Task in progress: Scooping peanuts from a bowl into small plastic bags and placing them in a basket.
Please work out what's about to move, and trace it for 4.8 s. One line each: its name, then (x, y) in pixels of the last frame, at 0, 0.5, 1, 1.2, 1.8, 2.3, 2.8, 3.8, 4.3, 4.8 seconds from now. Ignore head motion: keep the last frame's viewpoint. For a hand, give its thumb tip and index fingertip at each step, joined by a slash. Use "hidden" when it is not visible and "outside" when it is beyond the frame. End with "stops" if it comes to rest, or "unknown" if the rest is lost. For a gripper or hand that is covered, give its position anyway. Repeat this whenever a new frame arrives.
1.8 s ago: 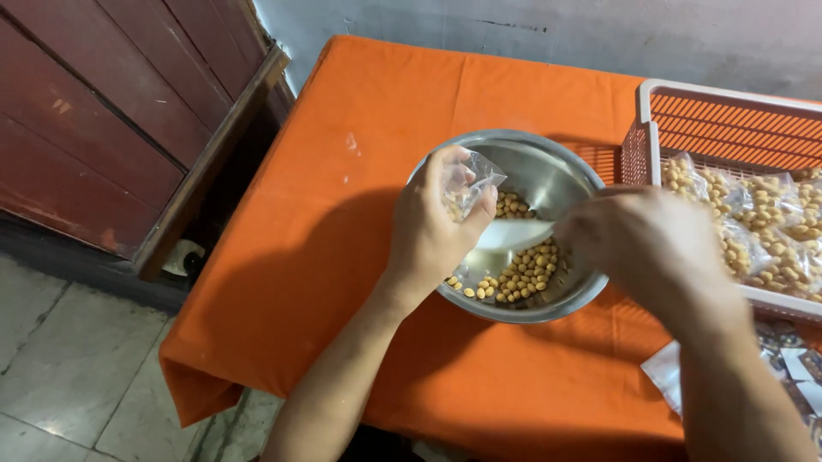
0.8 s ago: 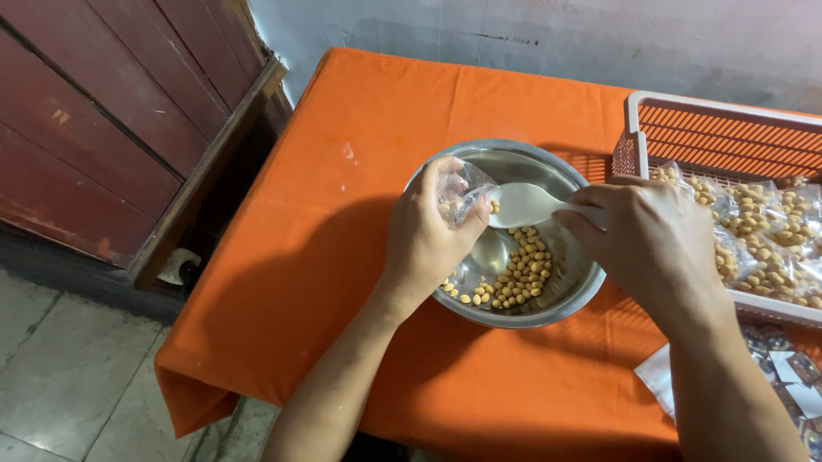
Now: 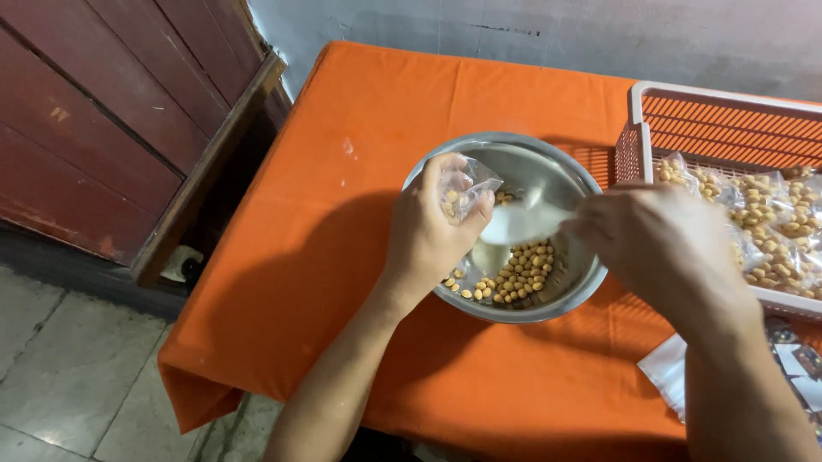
white plastic rice spoon: (539, 222) (501, 216) (524, 197) (556, 157) (529, 238) (532, 215) (544, 204) (527, 239) (527, 203) (551, 149)
right hand: (567, 226)/(586, 237) (519, 227)/(524, 217) (538, 206)/(549, 207) (580, 180)/(600, 166) (564, 232)/(572, 246) (559, 215)/(583, 250) (558, 225)/(582, 221) (570, 223)/(588, 251) (546, 210)/(566, 216) (580, 179)/(603, 160)

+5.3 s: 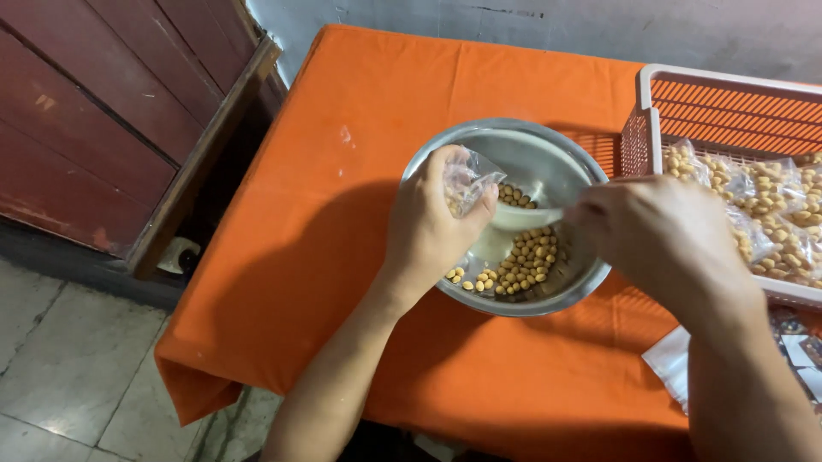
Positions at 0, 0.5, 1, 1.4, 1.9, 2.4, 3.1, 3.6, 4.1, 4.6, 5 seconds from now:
white plastic rice spoon: (536, 218) (548, 198) (562, 174) (554, 146) (532, 228) (544, 192) (554, 150) (531, 230) (544, 185) (557, 142) (555, 188)
right hand: (576, 209)/(589, 228) (571, 207)/(585, 208) (584, 195)/(604, 183) (576, 183)/(603, 172) (574, 213)/(577, 237) (563, 210)/(577, 193) (580, 190)/(602, 177) (577, 216)/(572, 235) (561, 208)/(575, 190) (583, 177)/(600, 160) (591, 199)/(598, 208)

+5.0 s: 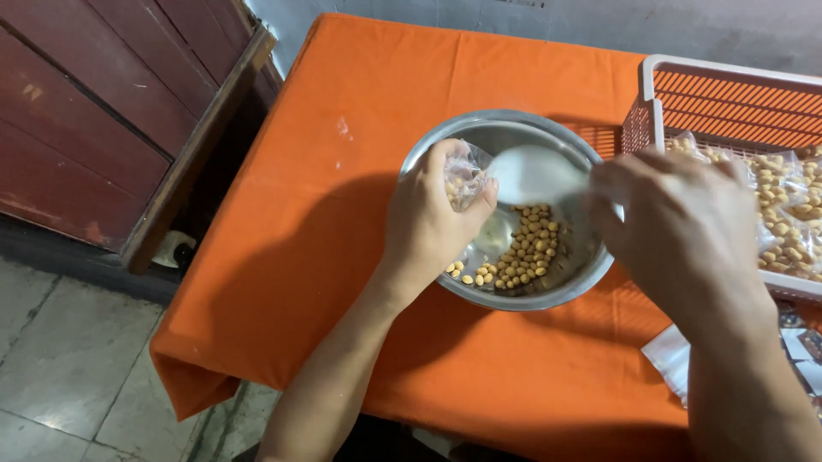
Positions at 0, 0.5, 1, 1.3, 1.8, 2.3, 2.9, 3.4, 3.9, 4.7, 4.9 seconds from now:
white plastic rice spoon: (555, 180) (536, 178) (544, 174) (533, 193) (529, 183) (542, 172) (544, 139) (505, 209) (510, 199) (505, 196) (526, 170)
right hand: (591, 191)/(598, 200) (559, 196)/(567, 176) (562, 197)/(574, 172) (558, 207)/(550, 184) (549, 201)/(551, 183) (570, 188)/(574, 169) (587, 170)/(594, 157) (521, 223)/(520, 202) (528, 216)/(528, 190) (521, 211)/(520, 191) (545, 187)/(548, 165)

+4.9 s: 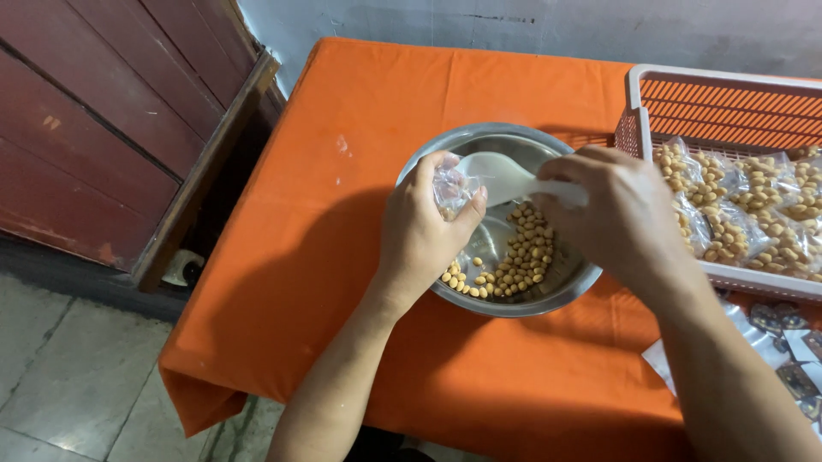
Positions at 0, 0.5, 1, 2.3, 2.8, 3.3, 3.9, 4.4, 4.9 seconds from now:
white plastic rice spoon: (518, 181) (529, 151) (498, 221) (547, 154) (501, 214) (505, 205) (522, 178) (522, 149) (498, 237)
right hand: (536, 197)/(539, 176) (574, 181)/(579, 163) (520, 231)/(509, 211) (575, 176)/(585, 155) (520, 224)/(509, 208) (534, 213)/(523, 197) (540, 200)/(545, 168) (565, 167)/(569, 165) (536, 244)/(518, 228)

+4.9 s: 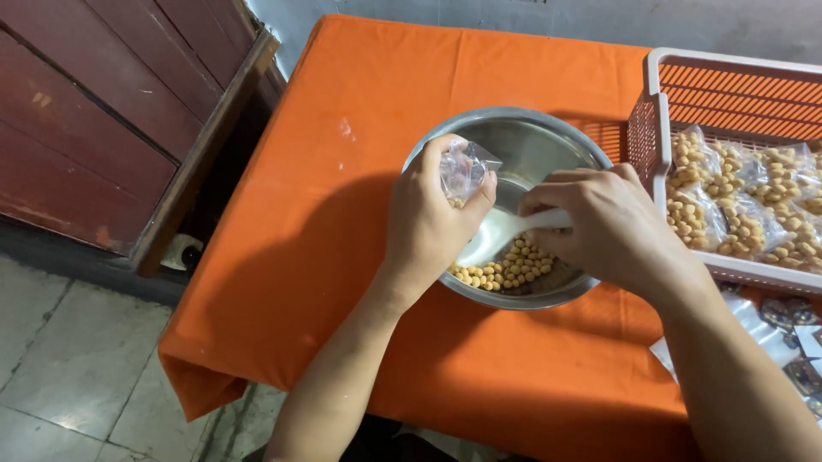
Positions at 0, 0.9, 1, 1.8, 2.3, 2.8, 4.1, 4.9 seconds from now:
white plastic rice spoon: (507, 226) (538, 137) (544, 128) (530, 207) (500, 223) (512, 195) (556, 124) (519, 239)
left hand: (490, 178)/(463, 146) (492, 179)/(470, 158) (491, 180)/(471, 159) (492, 178)/(462, 144) (491, 176)/(464, 145) (491, 179)/(464, 144) (492, 173)/(465, 140) (508, 177)/(481, 137)
right hand: (546, 234)/(528, 217) (588, 156)/(597, 156) (598, 147)/(599, 147) (575, 218)/(566, 199) (536, 230)/(516, 216) (533, 214)/(530, 189) (590, 153)/(607, 135) (537, 195)/(523, 127)

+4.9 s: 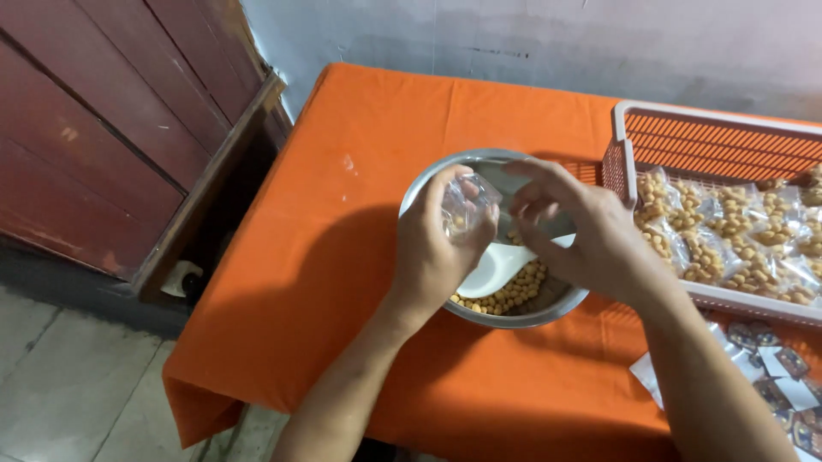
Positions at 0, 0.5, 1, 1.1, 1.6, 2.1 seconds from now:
white plastic rice spoon: (509, 261) (509, 261) (509, 261) (509, 261) (533, 215) (547, 250)
small clear plastic bag: (467, 205) (491, 226) (485, 255) (484, 238) (470, 238) (473, 241)
left hand: (495, 209)/(472, 175) (497, 219)/(477, 186) (476, 213)/(483, 206) (466, 210)/(473, 205) (452, 213)/(458, 209) (457, 215)/(462, 210)
right hand: (520, 225)/(506, 168) (517, 224)/(510, 215) (524, 246)/(503, 235) (525, 251)/(514, 216) (556, 226)/(548, 212) (572, 248)/(573, 250)

